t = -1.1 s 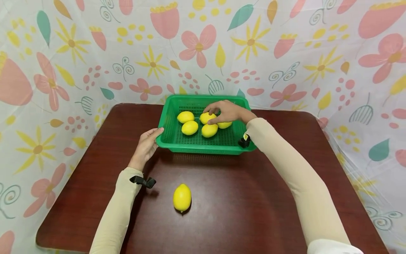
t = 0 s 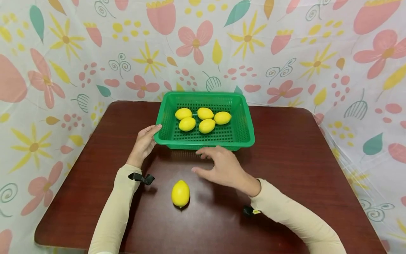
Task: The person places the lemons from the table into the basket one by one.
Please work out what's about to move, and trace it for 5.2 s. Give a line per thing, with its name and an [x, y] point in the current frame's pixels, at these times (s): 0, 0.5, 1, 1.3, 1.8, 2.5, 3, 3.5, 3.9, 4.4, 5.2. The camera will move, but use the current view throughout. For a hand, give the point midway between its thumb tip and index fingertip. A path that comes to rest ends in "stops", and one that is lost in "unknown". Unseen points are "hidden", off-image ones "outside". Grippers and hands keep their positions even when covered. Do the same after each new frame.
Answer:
yellow lemon: [181, 194] [181, 194] [181, 194] [181, 194] [183, 193] [188, 176] [202, 149] [212, 126] [216, 120] [220, 122] [224, 128]
right hand: [201, 163] [187, 191] [184, 195] [184, 194] [186, 194] [191, 177] [205, 149] [215, 127] [219, 120] [224, 123] [226, 124]

